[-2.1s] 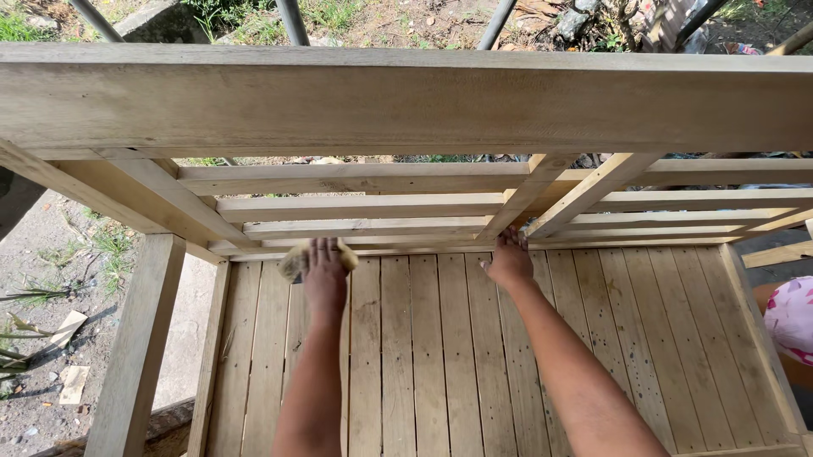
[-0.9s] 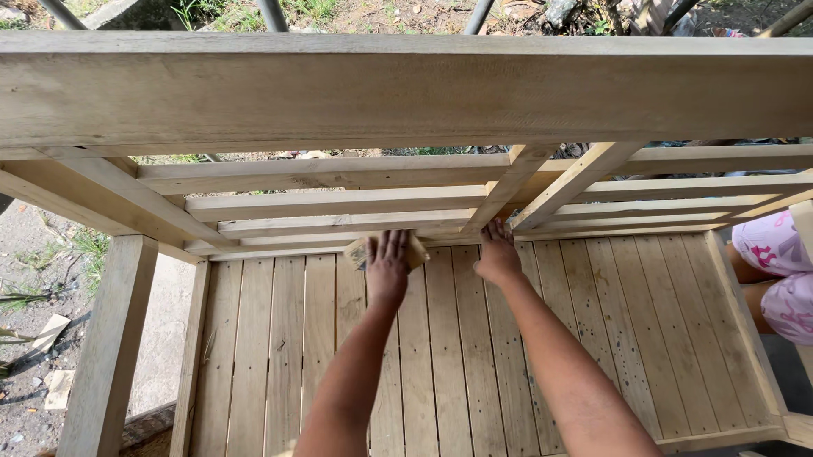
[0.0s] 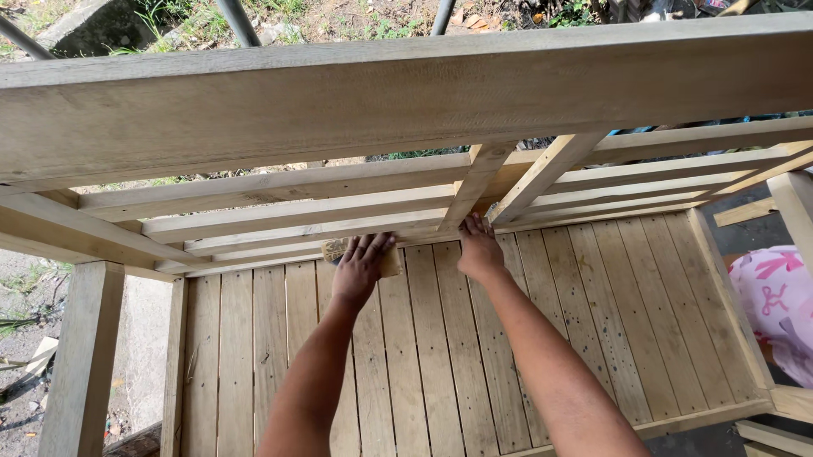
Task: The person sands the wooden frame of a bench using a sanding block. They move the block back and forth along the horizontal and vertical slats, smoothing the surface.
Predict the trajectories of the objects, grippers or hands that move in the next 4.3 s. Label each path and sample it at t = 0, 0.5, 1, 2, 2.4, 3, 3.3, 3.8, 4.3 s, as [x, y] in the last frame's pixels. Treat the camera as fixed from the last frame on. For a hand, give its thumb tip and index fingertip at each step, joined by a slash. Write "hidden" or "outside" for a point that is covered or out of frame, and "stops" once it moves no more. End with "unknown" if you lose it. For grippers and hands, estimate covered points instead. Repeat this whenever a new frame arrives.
folded sandpaper, dark gray with tan backing: [361, 256] [372, 254] [383, 248] [381, 260] [427, 295] [456, 197] [441, 222] [448, 214] [462, 189]
left hand: [384, 267]/[396, 234] [394, 263]/[405, 231] [401, 256]/[413, 225] [377, 283]/[379, 250] [424, 294]/[417, 291] [389, 272]/[380, 267] [380, 246]/[364, 212] [382, 262]/[360, 220] [384, 257]/[361, 216]
right hand: [467, 255]/[461, 221] [465, 252]/[461, 219] [472, 246]/[470, 213] [441, 259]/[446, 248] [440, 281]/[424, 280] [445, 196]/[446, 186] [428, 223]/[428, 213] [432, 218]/[431, 206] [443, 197]/[437, 186]

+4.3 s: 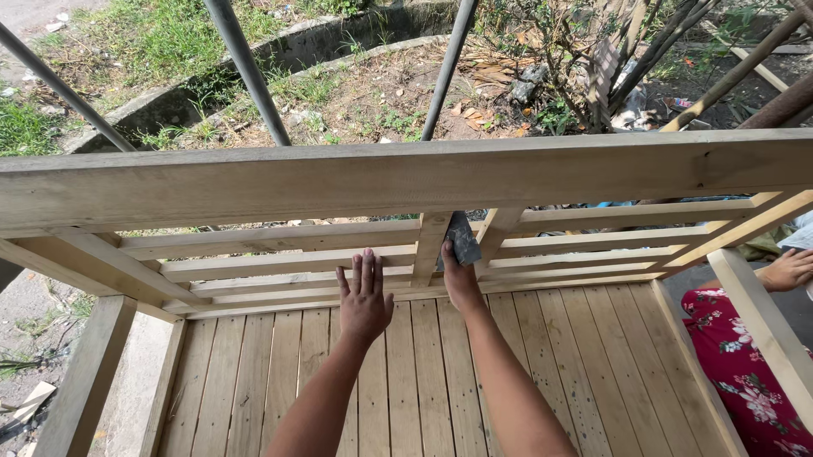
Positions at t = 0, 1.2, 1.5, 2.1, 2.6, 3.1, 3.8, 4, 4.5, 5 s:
folded sandpaper, dark gray with tan backing: [461, 240] [468, 226] [463, 232] [462, 240] [461, 246] [469, 238] [458, 264] [462, 252] [448, 282] [448, 284]
right hand: [444, 245]/[440, 237] [460, 224]/[455, 217] [454, 226]/[444, 225] [458, 228]/[449, 225] [457, 229]/[443, 227] [467, 231]/[454, 228] [455, 248]/[443, 245] [461, 244]/[449, 242] [443, 261]/[433, 259] [442, 268]/[431, 269]

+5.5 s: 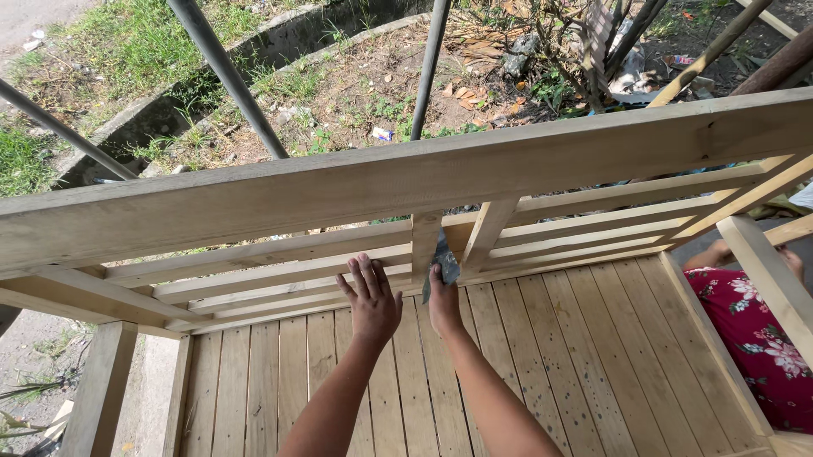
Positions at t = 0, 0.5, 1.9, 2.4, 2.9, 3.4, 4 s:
folded sandpaper, dark gray with tan backing: [441, 264] [441, 248] [449, 236] [451, 230] [451, 231] [444, 242] [444, 260]
right hand: [436, 267]/[429, 265] [427, 259]/[419, 269] [433, 245]/[434, 233] [440, 243]/[432, 244] [444, 235]/[437, 250] [438, 248]/[428, 258] [438, 264]/[429, 283]

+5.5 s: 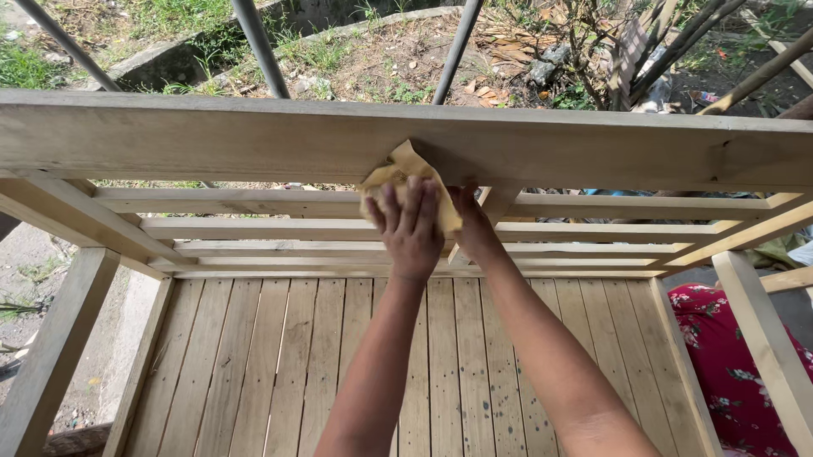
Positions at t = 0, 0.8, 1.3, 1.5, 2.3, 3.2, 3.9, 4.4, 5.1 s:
folded sandpaper, dark gray with tan backing: [410, 185] [396, 205] [391, 210] [396, 217] [394, 210] [401, 223] [400, 227] [370, 271] [377, 208]
left hand: [418, 208]/[420, 179] [425, 221]/[402, 201] [425, 220]/[411, 196] [414, 225]/[395, 202] [423, 221]/[417, 199] [422, 225]/[417, 203] [421, 230]/[426, 208] [384, 274]/[374, 272] [406, 208]/[408, 213]
right hand: [465, 191]/[446, 174] [469, 186]/[411, 189] [474, 189]/[413, 197] [473, 191]/[413, 193] [465, 184]/[412, 189] [466, 191]/[416, 192] stops

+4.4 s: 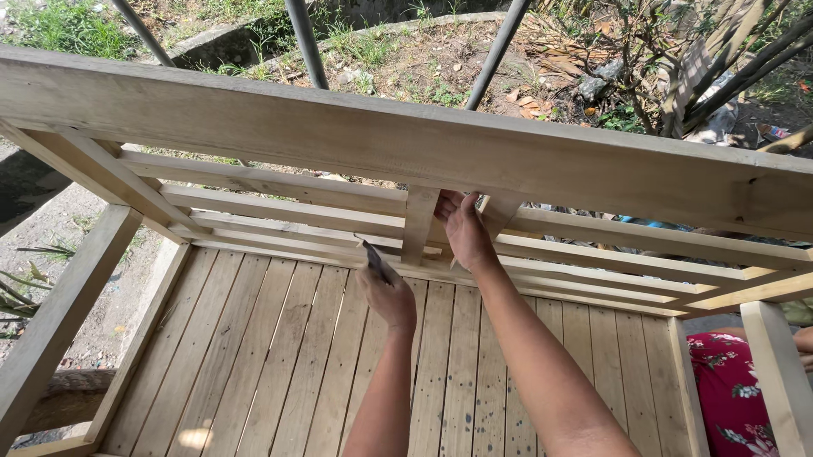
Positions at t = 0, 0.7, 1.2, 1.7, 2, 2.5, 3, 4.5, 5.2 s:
folded sandpaper, dark gray with tan backing: [375, 261] [386, 200] [387, 227] [390, 229] [384, 229] [384, 206] [390, 203] [407, 208] [406, 255]
left hand: [387, 266]/[379, 263] [414, 204]/[416, 210] [412, 208]/[413, 213] [414, 212]/[413, 215] [409, 212]/[408, 217] [411, 212]/[408, 211] [416, 196]/[416, 212] [427, 220]/[423, 220] [420, 240]/[420, 243]
right hand: [478, 197]/[434, 188] [479, 193]/[433, 188] [480, 195]/[439, 183] [478, 200]/[435, 187] [476, 198]/[434, 185] [475, 205]/[433, 192] [475, 191]/[433, 176] [470, 204]/[430, 207] [458, 221]/[423, 215]

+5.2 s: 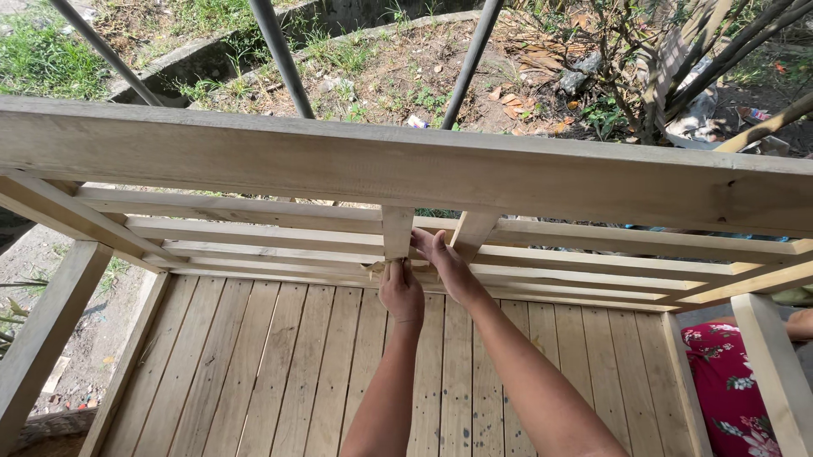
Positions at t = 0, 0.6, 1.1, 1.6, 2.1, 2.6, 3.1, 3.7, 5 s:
folded sandpaper, dark gray with tan backing: [393, 268] [394, 243] [394, 258] [402, 264] [413, 280] [401, 271] [379, 249] [401, 285] [397, 280]
left hand: [406, 252]/[406, 254] [411, 250]/[409, 252] [406, 256]/[405, 262] [385, 252]/[396, 257] [383, 257]/[393, 251] [384, 252]/[393, 258] [399, 257]/[398, 254] [388, 258]/[393, 256] [411, 270]/[411, 274]
right hand: [441, 232]/[407, 226] [442, 231]/[403, 233] [442, 234]/[403, 233] [440, 234]/[405, 236] [439, 229]/[402, 235] [440, 230]/[404, 236] [439, 230]/[405, 233] [440, 230]/[406, 235] [436, 250]/[406, 248]

